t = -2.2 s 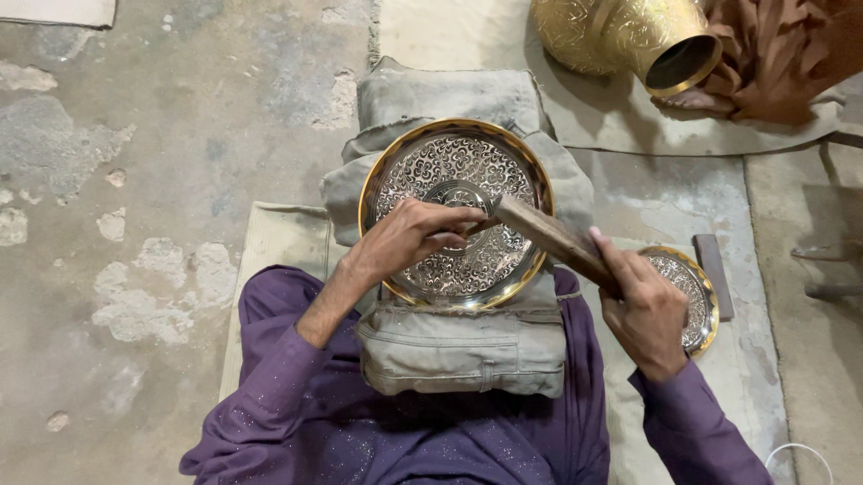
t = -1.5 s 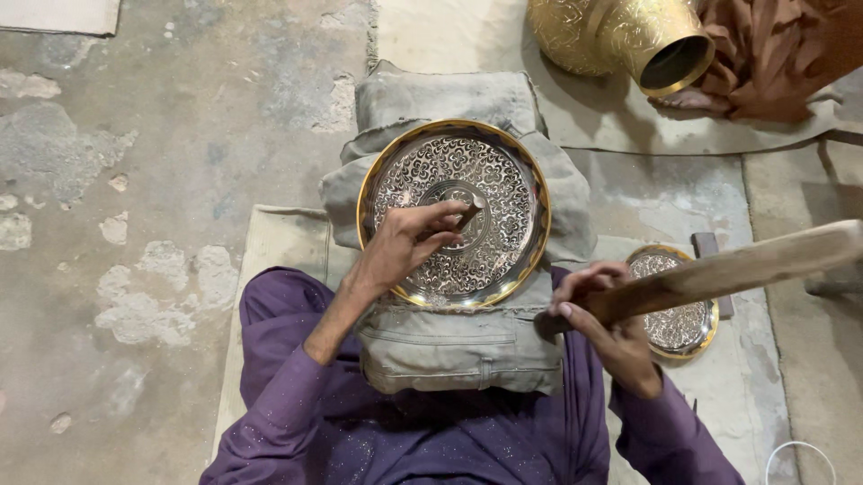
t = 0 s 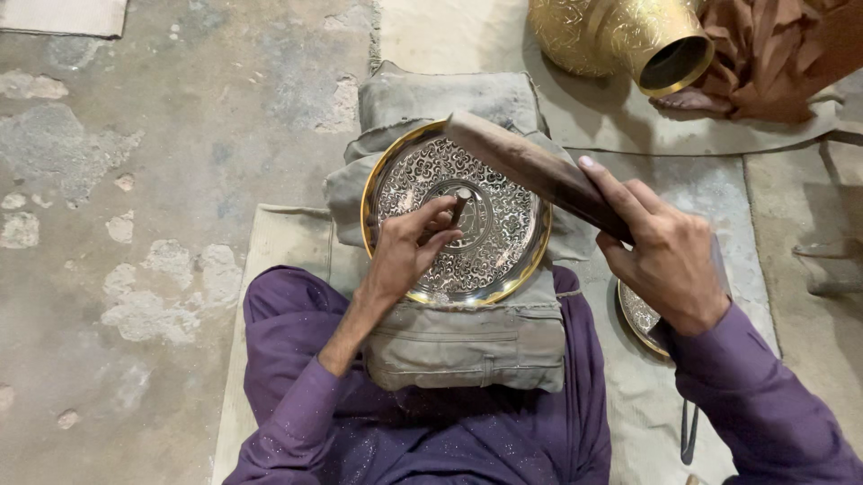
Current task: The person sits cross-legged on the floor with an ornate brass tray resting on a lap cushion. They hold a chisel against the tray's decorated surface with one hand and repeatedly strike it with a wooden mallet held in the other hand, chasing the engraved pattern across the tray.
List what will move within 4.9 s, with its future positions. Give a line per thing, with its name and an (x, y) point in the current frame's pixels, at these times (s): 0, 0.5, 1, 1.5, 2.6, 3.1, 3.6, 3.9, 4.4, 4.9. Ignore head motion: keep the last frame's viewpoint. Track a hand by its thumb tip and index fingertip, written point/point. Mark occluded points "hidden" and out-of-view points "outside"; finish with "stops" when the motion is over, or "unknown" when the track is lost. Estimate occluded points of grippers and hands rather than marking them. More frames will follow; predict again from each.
wooden mallet stick: (560, 183) (598, 216) (609, 215) (579, 200) (584, 257) (608, 292) (531, 219) (536, 188) (539, 215) (535, 129)
small metal chisel: (457, 210) (479, 215) (493, 218) (465, 208) (473, 205) (302, 305) (285, 342) (288, 336) (300, 320) (317, 316)
left hand: (457, 233)/(460, 203) (472, 235)/(482, 199) (476, 241)/(495, 211) (468, 230)/(467, 202) (468, 226)/(482, 193) (320, 320)/(305, 293) (297, 358)/(282, 333) (302, 352)/(289, 327) (312, 336)/(302, 310) (332, 331)/(320, 305)
right hand: (604, 231)/(591, 159) (617, 260)/(630, 201) (624, 270)/(634, 206) (620, 247)/(611, 179) (616, 305)/(615, 250) (573, 320)/(584, 307) (517, 263)/(534, 239) (526, 235)/(544, 203) (522, 260)/(542, 231) (522, 187)/(542, 155)

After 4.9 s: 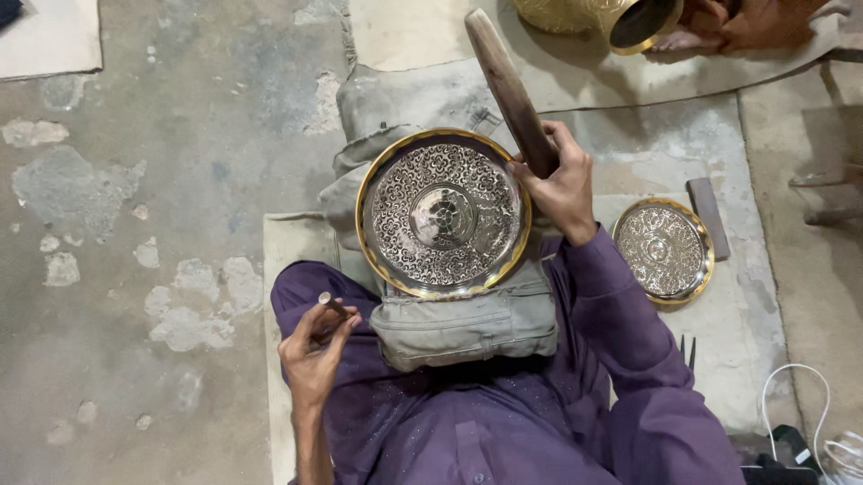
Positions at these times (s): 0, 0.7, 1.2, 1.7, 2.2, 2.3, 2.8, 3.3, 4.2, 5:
wooden mallet stick: (515, 101) (549, 140) (572, 189) (571, 178) (557, 178) (583, 189) (568, 174) (581, 192) stops
small metal chisel: (336, 307) (413, 231) (452, 205) (458, 202) (457, 201) (459, 202) (463, 198) (464, 203) stops
left hand: (351, 319)/(336, 297) (422, 250)/(408, 217) (466, 219)/(454, 191) (472, 219)/(456, 187) (469, 216)/(454, 189) (469, 216)/(454, 188) (473, 216)/(457, 186) (473, 219)/(461, 189) stops
right hand: (510, 160)/(526, 125) (521, 201)/(543, 170) (554, 266)/(566, 240) (578, 230)/(606, 170) (619, 196)/(582, 147) (625, 192)/(580, 160) (626, 199)/(586, 151) (624, 198)/(584, 166) (635, 196)/(590, 167) (628, 189)/(597, 157)

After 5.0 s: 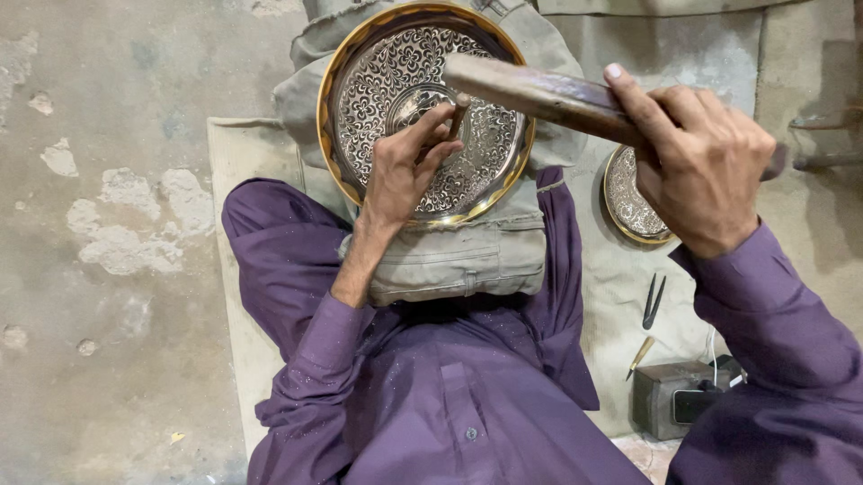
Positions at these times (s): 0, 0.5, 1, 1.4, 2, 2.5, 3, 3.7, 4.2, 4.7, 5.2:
wooden mallet stick: (593, 110) (602, 115) (603, 116) (624, 72) (607, 99) (607, 108) (605, 124) (600, 105) (600, 143) (579, 138) (569, 124)
right hand: (641, 115)/(617, 73) (654, 125)/(613, 75) (662, 133)/(622, 86) (645, 136)/(642, 78) (636, 140)/(633, 71) (658, 130)/(642, 74) (654, 139)/(618, 89) (638, 158)/(642, 98) (646, 167)/(615, 111) (603, 186)/(607, 123) (615, 166)/(607, 103)

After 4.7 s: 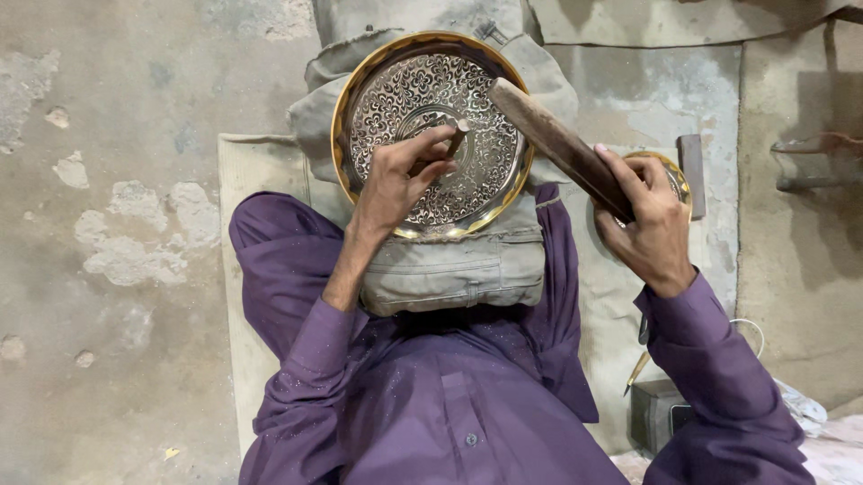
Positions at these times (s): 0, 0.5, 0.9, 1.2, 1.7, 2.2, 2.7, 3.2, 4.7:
wooden mallet stick: (573, 158) (564, 145) (571, 135) (575, 139) (578, 144) (574, 128) (583, 141) (573, 132) (600, 98)
right hand: (597, 203)/(599, 144) (608, 185)/(599, 125) (608, 163)/(589, 115) (615, 175)/(594, 107) (616, 152)/(582, 112) (620, 162)/(591, 96) (626, 170)/(589, 106) (613, 151)/(601, 99) (617, 164)/(613, 99)

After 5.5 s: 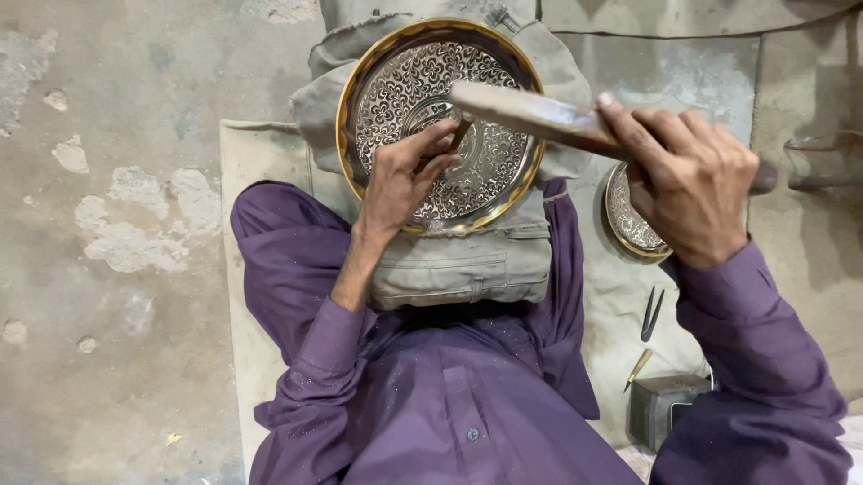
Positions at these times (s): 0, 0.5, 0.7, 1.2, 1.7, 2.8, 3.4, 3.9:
wooden mallet stick: (593, 132) (592, 132) (595, 147) (589, 133) (580, 136) (671, 163) (557, 142) (668, 132)
right hand: (643, 151)/(613, 103) (630, 156)/(601, 98) (627, 167)/(592, 112) (617, 172)/(613, 105) (620, 185)/(614, 121) (584, 223)/(604, 188) (589, 179)/(599, 148) (555, 220)/(578, 178)

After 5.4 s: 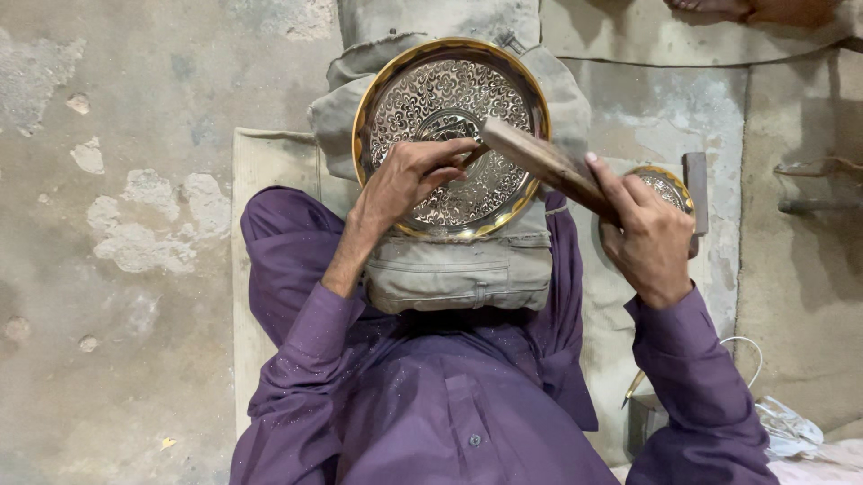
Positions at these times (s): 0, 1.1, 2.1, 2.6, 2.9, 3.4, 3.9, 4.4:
wooden mallet stick: (580, 185) (586, 167) (591, 175) (589, 182) (617, 154) (607, 157) (676, 207) (606, 115)
right hand: (607, 208)/(608, 154) (616, 203)/(612, 146) (623, 202)/(606, 144) (623, 214)/(604, 153) (620, 199)/(637, 143) (616, 203)/(616, 139) (537, 243)/(553, 212) (563, 209)/(592, 193)

